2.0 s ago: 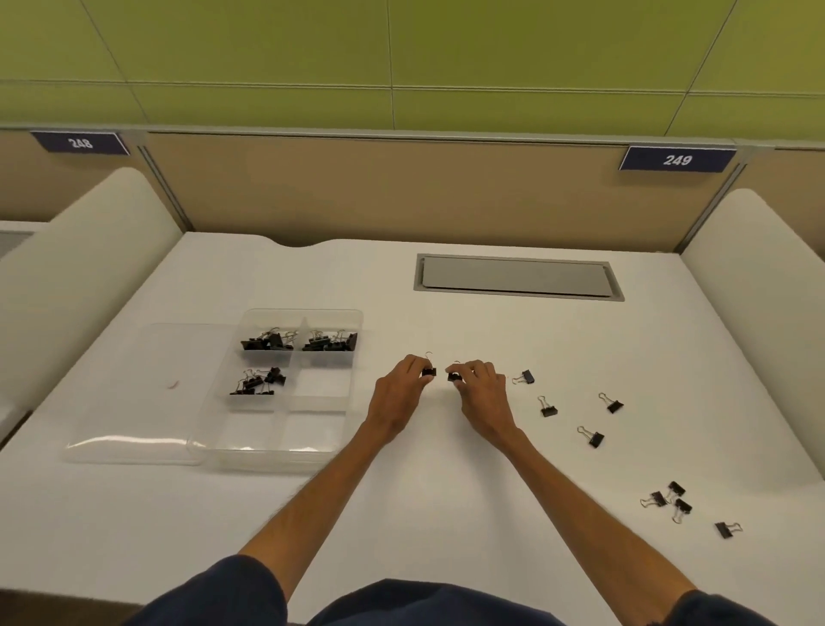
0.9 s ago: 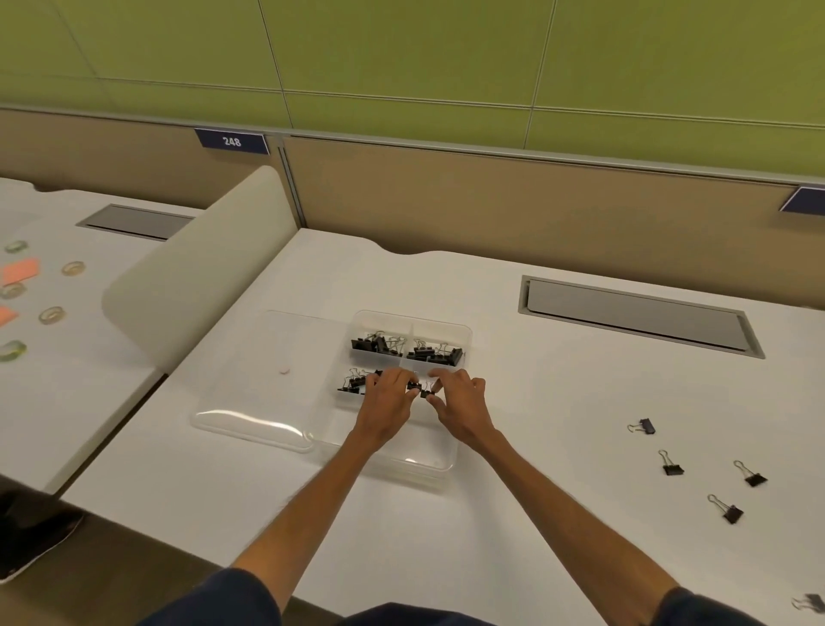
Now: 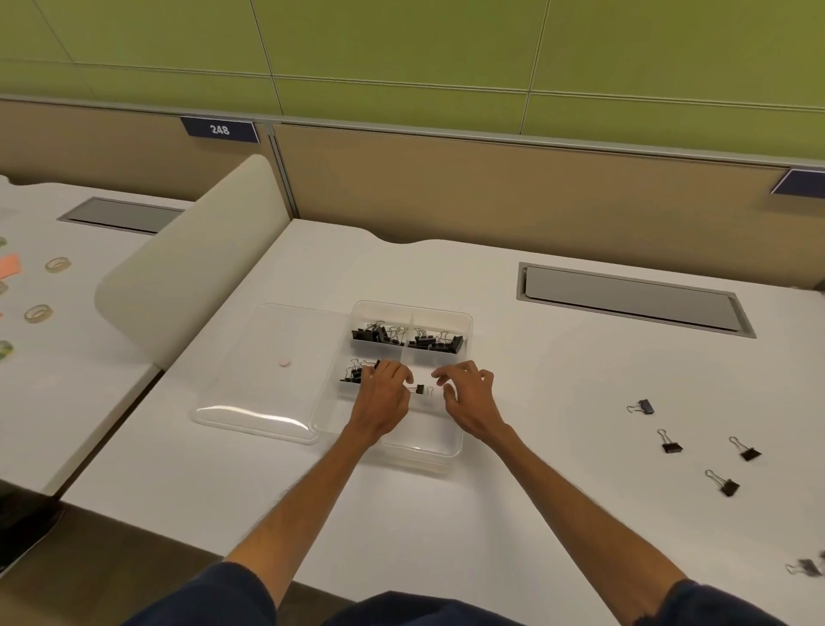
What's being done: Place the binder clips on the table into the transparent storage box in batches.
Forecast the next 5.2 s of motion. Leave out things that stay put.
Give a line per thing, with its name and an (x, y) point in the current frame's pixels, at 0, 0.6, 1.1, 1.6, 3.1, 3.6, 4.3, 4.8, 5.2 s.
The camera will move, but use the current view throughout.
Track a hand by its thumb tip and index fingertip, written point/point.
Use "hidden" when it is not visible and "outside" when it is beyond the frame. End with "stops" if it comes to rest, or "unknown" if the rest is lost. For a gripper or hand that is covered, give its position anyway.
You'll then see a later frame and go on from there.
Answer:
black binder clip: (670, 445) (670, 445) (670, 445) (670, 445) (663, 455) (630, 437) (515, 379) (430, 368) hidden
black binder clip: (749, 452) (749, 452) (749, 452) (749, 452) (729, 463) (679, 426) (549, 370) (453, 364) (422, 386)
left hand: (399, 390)/(407, 384) (478, 397)/(486, 396) (549, 419)/(557, 419) (630, 447)/(629, 436) (655, 452)/(660, 450) (624, 440)/(632, 435) (507, 385)/(514, 375) (415, 381)/(429, 364) (408, 385)/(407, 360)
right hand: (452, 389)/(434, 376) (539, 405)/(521, 390) (623, 439)/(605, 421) (700, 471)/(678, 446) (737, 470)/(724, 456) (682, 429)/(682, 420) (556, 371)/(553, 373) (453, 368)/(455, 364) (430, 374)/(432, 359)

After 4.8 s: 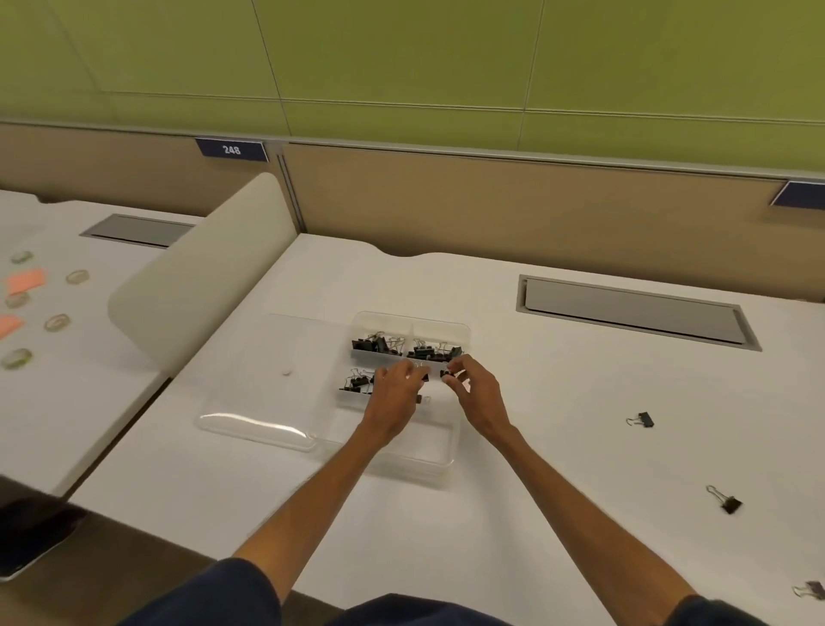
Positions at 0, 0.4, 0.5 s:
black binder clip: (446, 373) (416, 395) (416, 395)
left hand: (410, 389)/(423, 373) (403, 394)/(402, 369) (401, 393)/(401, 371)
right hand: (446, 377)/(448, 372) (424, 383)/(426, 368) (432, 383)/(428, 369)

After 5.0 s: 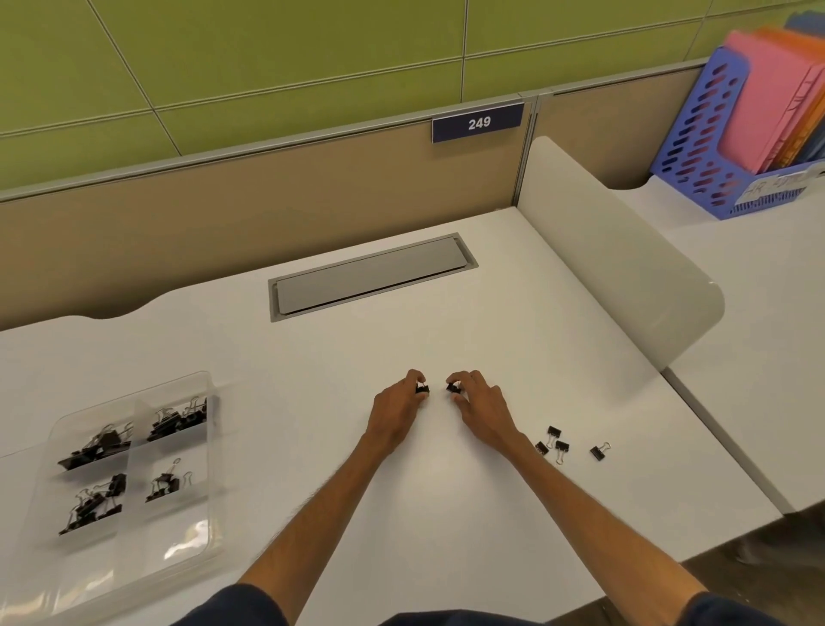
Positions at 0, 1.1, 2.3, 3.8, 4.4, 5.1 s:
black binder clip: (421, 388) (219, 403) hidden hidden hidden hidden
black binder clip: (452, 387) (263, 391) hidden hidden hidden hidden
left hand: (421, 391)/(421, 385) (226, 405)/(226, 396) (133, 485)/(132, 453) (356, 422)/(354, 415) (477, 433)/(476, 425) (540, 456)/(543, 435)
right hand: (458, 395)/(449, 384) (268, 396)/(259, 391) (180, 457)/(161, 436) (416, 424)/(406, 414) (549, 448)/(537, 434) (562, 451)/(564, 441)

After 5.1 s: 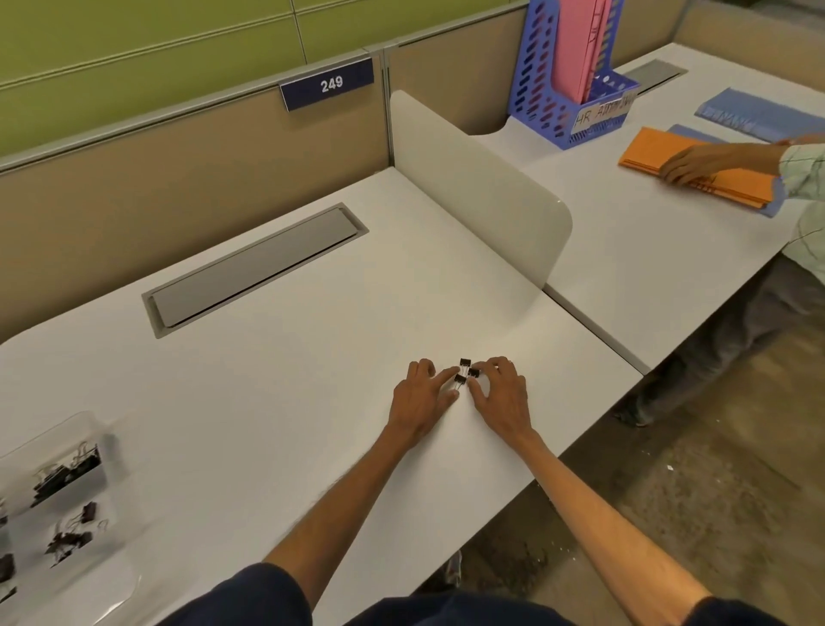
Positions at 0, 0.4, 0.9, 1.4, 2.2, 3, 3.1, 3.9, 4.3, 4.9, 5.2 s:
black binder clip: (460, 379) (445, 386) (359, 391) (213, 442) hidden hidden hidden outside stops
black binder clip: (473, 373) (467, 379) (385, 385) (241, 428) outside hidden hidden outside stops
left hand: (455, 389)/(455, 370) (440, 395)/(441, 386) (349, 398)/(360, 390) (191, 455)/(206, 443) outside outside outside (217, 432)/(205, 417) (329, 399)/(319, 380) (457, 387)/(448, 355) (466, 377)/(463, 358)
right hand: (474, 379)/(474, 370) (463, 386)/(466, 378) (388, 394)/(380, 389) (247, 437)/(234, 437) outside (6, 600)/outside (13, 579)/outside (271, 406)/(266, 383) (394, 381)/(391, 359) (497, 372)/(499, 355) (503, 374)/(498, 365)

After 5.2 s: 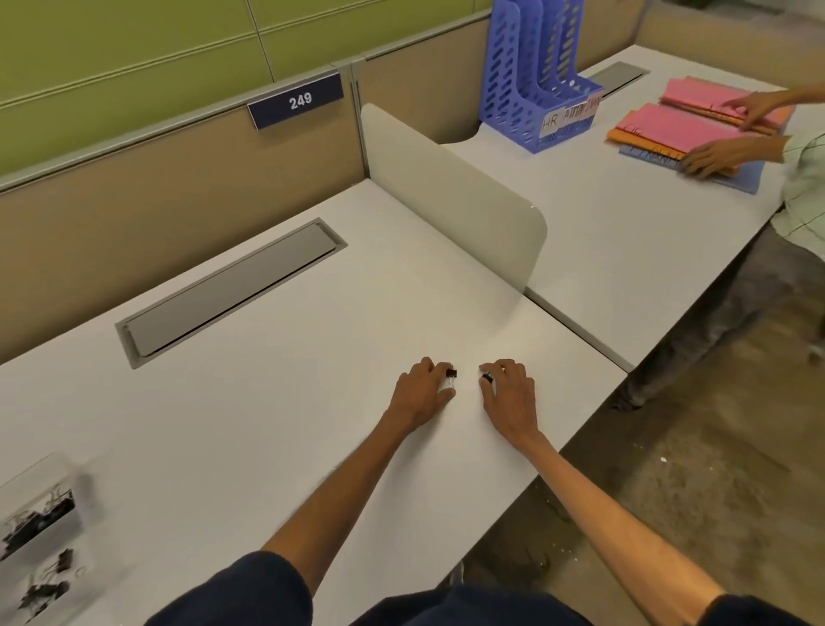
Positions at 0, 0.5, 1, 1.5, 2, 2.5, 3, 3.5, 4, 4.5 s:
black binder clip: (451, 374) (439, 384) (428, 388) (417, 393) (369, 393) (258, 426) (135, 485) outside outside outside
black binder clip: (487, 377) (477, 375) (476, 376) (445, 387) (400, 387) (288, 408) (167, 461) (23, 594) outside outside
left hand: (452, 388)/(448, 368) (446, 388)/(434, 372) (441, 394)/(423, 396) (414, 397)/(416, 398) (368, 398)/(368, 393) (256, 433)/(258, 423) (128, 495)/(131, 478) outside outside outside
right hand: (489, 381)/(484, 373) (483, 378)/(476, 373) (481, 379)/(473, 375) (451, 390)/(442, 385) (407, 392)/(397, 383) (296, 409)/(287, 409) (181, 461)/(167, 458) (38, 587)/(26, 589) outside outside

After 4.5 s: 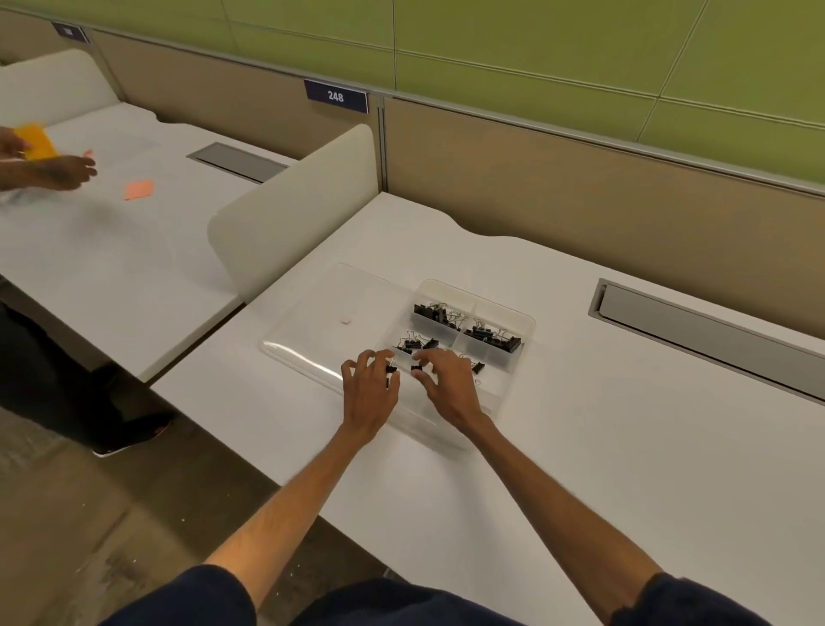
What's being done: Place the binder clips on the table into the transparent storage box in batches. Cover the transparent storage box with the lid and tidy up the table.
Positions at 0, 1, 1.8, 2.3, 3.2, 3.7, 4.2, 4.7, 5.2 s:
black binder clip: (416, 368) hidden (397, 370) stops
left hand: (392, 373)/(391, 359) (377, 376)/(384, 353) (370, 368)/(385, 368) (414, 363)/(429, 358) (446, 374)/(448, 374) (426, 386)/(424, 375) (350, 333)/(352, 327) (286, 329)/(276, 316) (282, 322)/(275, 324)
right hand: (413, 370)/(414, 358) (406, 382)/(395, 355) (440, 369)/(418, 363) (486, 373)/(465, 361) (488, 381)/(494, 364) (471, 387)/(483, 371) (397, 337)/(415, 325) (320, 341)/(337, 323) (305, 349)/(328, 333)

